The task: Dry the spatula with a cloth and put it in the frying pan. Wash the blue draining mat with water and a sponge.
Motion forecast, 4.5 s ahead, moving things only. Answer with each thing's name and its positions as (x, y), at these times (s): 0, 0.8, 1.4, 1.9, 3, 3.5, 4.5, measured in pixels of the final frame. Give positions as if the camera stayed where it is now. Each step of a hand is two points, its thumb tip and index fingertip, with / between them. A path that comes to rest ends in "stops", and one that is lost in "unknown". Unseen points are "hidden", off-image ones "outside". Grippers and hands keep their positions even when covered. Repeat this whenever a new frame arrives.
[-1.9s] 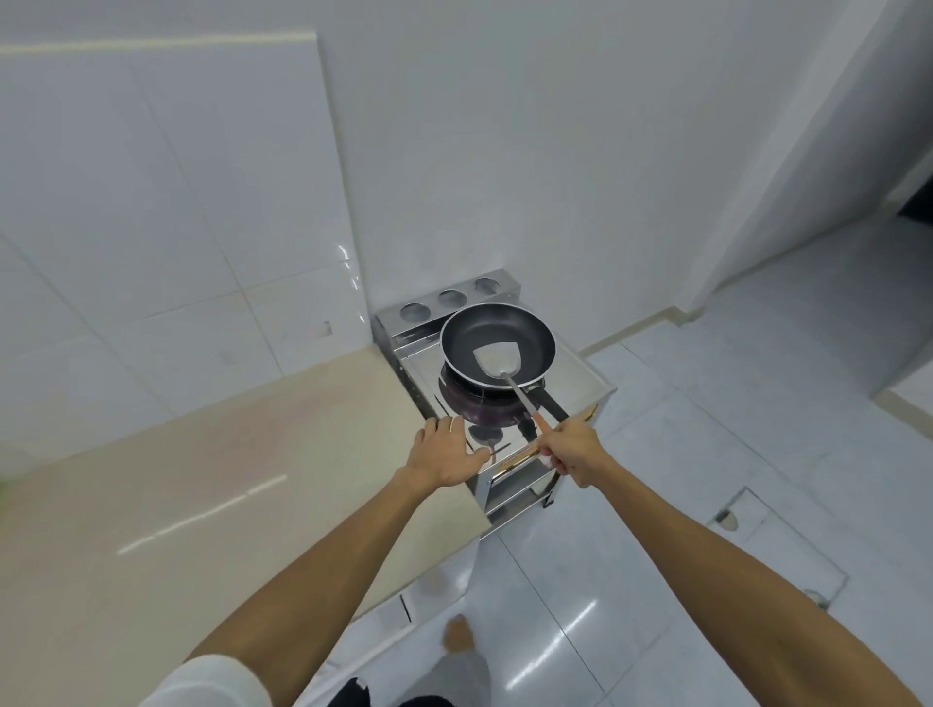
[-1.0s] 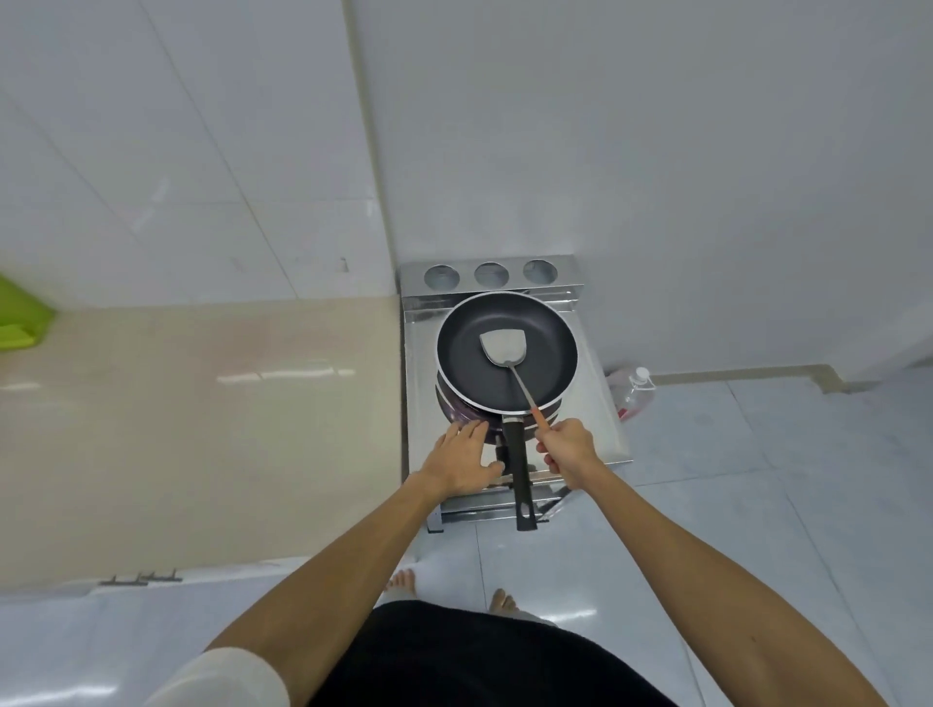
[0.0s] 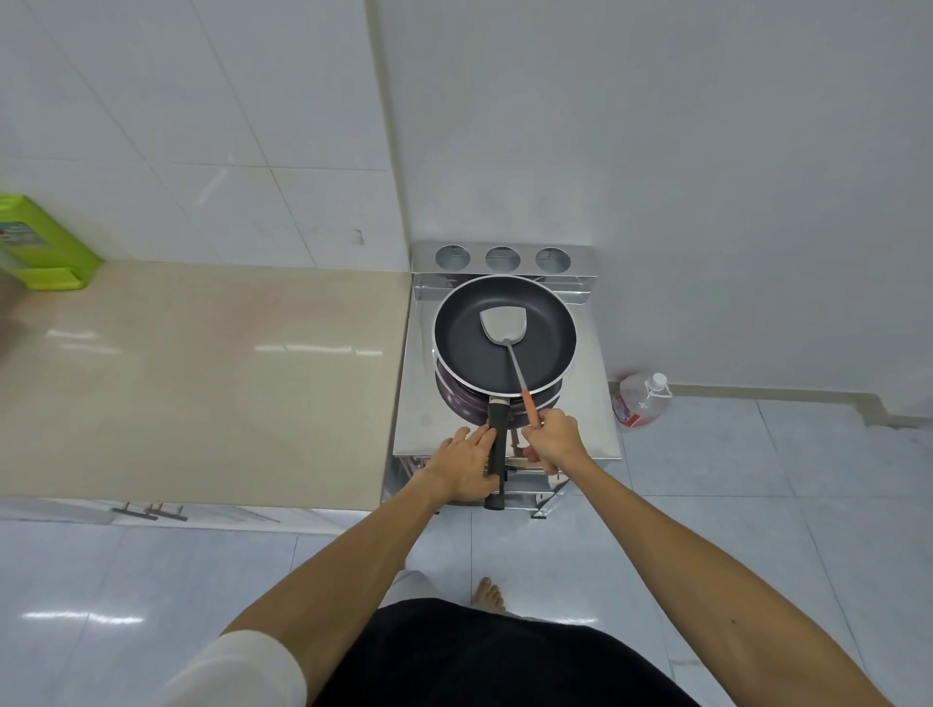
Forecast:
left hand: (499, 478)/(494, 432) (470, 417)/(456, 382) (209, 401)/(188, 374) outside outside outside outside
right hand: (526, 426)/(528, 427) (506, 383)/(517, 366) (286, 378)/(327, 373) (33, 403)/(87, 385) outside outside outside

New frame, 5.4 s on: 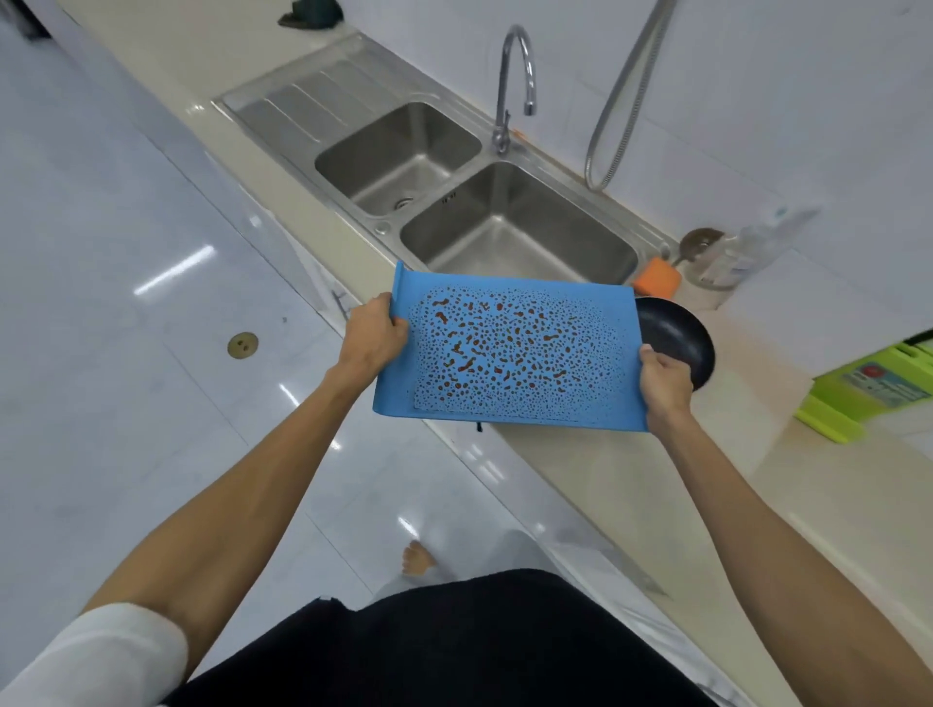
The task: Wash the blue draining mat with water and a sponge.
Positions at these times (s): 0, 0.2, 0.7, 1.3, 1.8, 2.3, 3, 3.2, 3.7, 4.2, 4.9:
blue draining mat: (513, 351) (470, 317) (451, 240) (466, 215) (480, 221) (487, 215) (487, 229) (489, 229) (491, 228) (488, 210) (485, 207)
left hand: (392, 319)/(396, 313) (351, 279)/(358, 279) (346, 190)/(357, 194) (398, 142)/(415, 138) (423, 153)/(435, 149) (434, 151)/(445, 148) (491, 134)/(511, 105) (487, 135)/(505, 108) (483, 142)/(501, 113) (456, 139)/(443, 141) (440, 135)/(438, 168)
right hand: (644, 347)/(633, 371) (595, 319)/(583, 335) (554, 255)/(547, 269) (537, 257)/(525, 265) (542, 257)/(535, 260) (543, 261)/(535, 257) (541, 259)/(531, 255) (543, 259)/(533, 255) (545, 258)/(537, 254) (545, 258)/(537, 253) (641, 259)/(669, 267)

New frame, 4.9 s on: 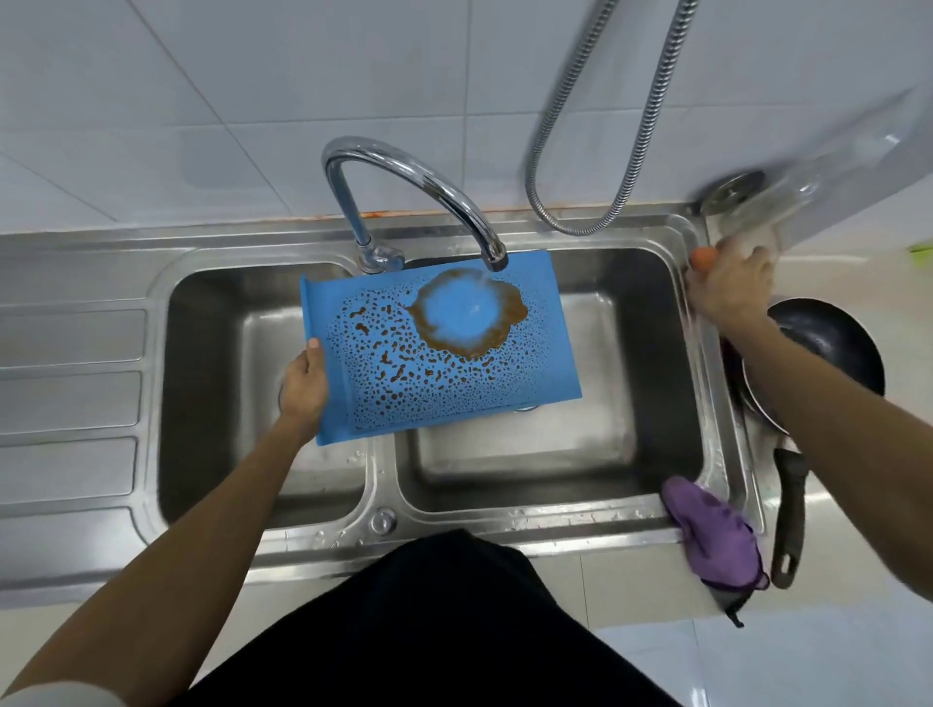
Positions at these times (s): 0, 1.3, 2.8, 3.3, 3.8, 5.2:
blue draining mat: (442, 346) (443, 352) (444, 368) (441, 361) (443, 358) (439, 347)
orange sponge: (714, 265) (517, 282) (434, 322) (408, 347) (418, 387) (412, 333)
right hand: (696, 272)/(731, 257) (506, 290)/(526, 267) (431, 343)/(426, 309) (416, 370)/(395, 341) (428, 411)/(400, 380) (410, 360)/(401, 321)

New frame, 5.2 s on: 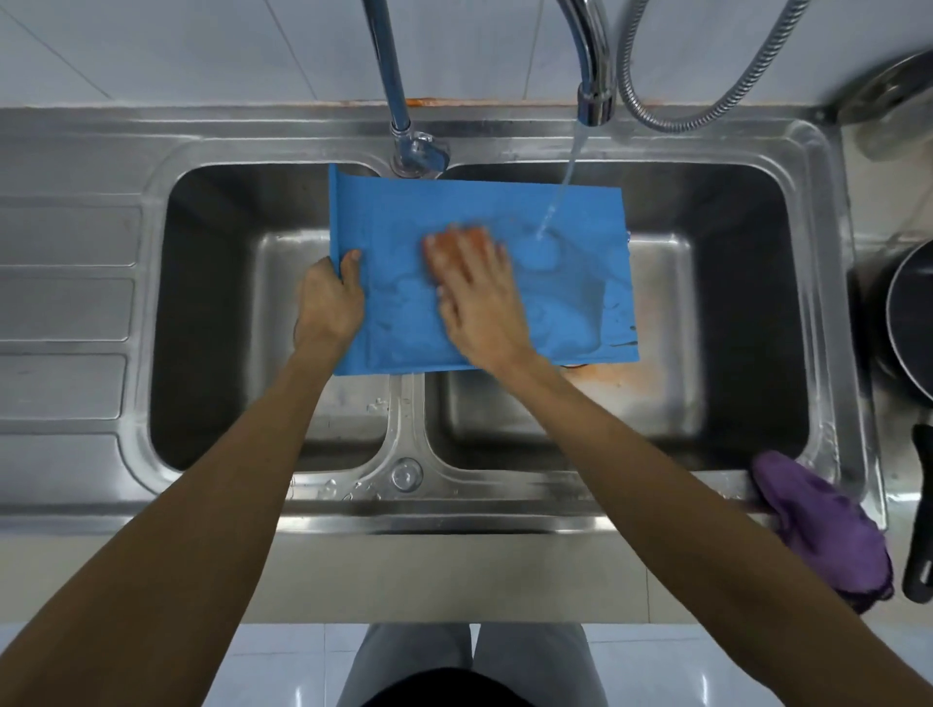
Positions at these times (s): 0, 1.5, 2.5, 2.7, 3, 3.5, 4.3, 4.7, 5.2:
blue draining mat: (484, 274) (470, 269) (468, 282) (468, 284) (469, 282) (471, 283) (477, 284) stops
orange sponge: (453, 254) (566, 319) (460, 296) (477, 238) (384, 263) (374, 240) (554, 225) (524, 238) (532, 231)
left hand: (349, 246)/(345, 277) (339, 240)/(329, 265) (330, 226)/(371, 265) (338, 228)/(379, 269) (331, 225)/(369, 273) (328, 234)/(365, 285) (337, 233)/(344, 289) stops
right hand: (448, 286)/(440, 236) (541, 339)/(564, 300) (472, 321)/(447, 290) (487, 259)/(468, 226) (365, 308)/(367, 252) (357, 282)/(363, 226) (514, 250)/(544, 210) (504, 258)/(543, 200) (489, 250)/(546, 203)

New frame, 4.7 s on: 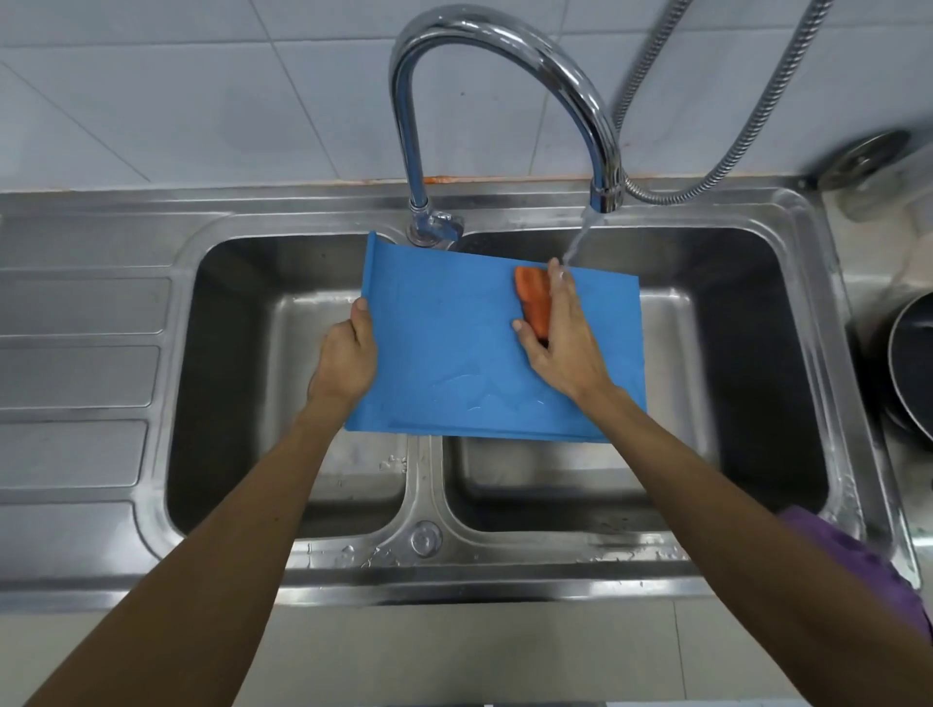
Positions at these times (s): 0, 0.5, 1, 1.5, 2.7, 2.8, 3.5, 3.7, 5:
orange sponge: (535, 299) (541, 293) (545, 321) (547, 320) (436, 315) (466, 346) hidden hidden (580, 365)
left hand: (361, 301)/(368, 352) (360, 302)/(365, 354) (359, 302)/(369, 356) (357, 303)/(368, 357) (352, 313)/(375, 359) (351, 312)/(370, 364) (357, 308)/(395, 336) (364, 314)/(398, 329) (341, 311)/(357, 362)
right hand: (517, 318)/(552, 264) (502, 311)/(553, 266) (528, 359)/(557, 280) (538, 358)/(552, 294) (429, 339)/(427, 299) (473, 371)/(459, 335) (392, 383)/(385, 334) (400, 399)/(392, 347) (576, 383)/(574, 349)

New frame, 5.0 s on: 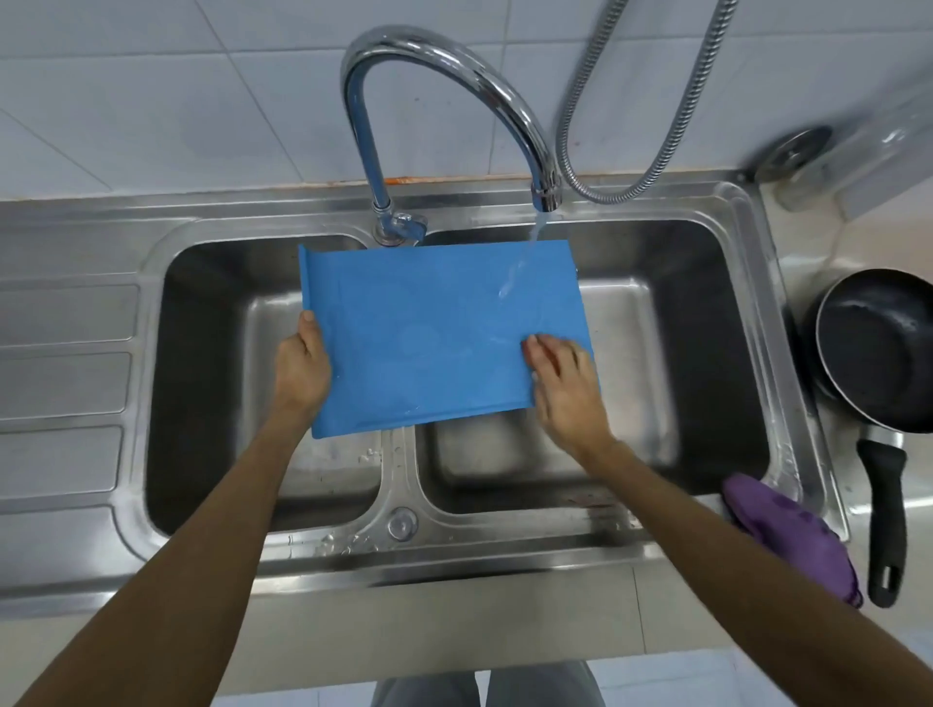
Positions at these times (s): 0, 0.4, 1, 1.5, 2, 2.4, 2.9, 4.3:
blue draining mat: (445, 335) (460, 379) (500, 358) (509, 343) (549, 347) (536, 354) (544, 360) (538, 348)
orange sponge: (542, 354) (556, 346) (764, 233) (801, 253) stops
left hand: (310, 312)/(328, 359) (323, 337)/(344, 393) (334, 319)/(345, 370) (330, 319)/(360, 376) (400, 270)/(379, 251) (412, 216)/(426, 208) (394, 246)/(365, 237) (354, 349)/(366, 326)
right hand: (539, 371)/(537, 339) (550, 332)/(559, 350) (751, 256)/(778, 219) (649, 265)/(642, 281) (714, 283)/(675, 316) (703, 285)/(661, 312) (707, 293)/(666, 323) (707, 316)/(691, 336)

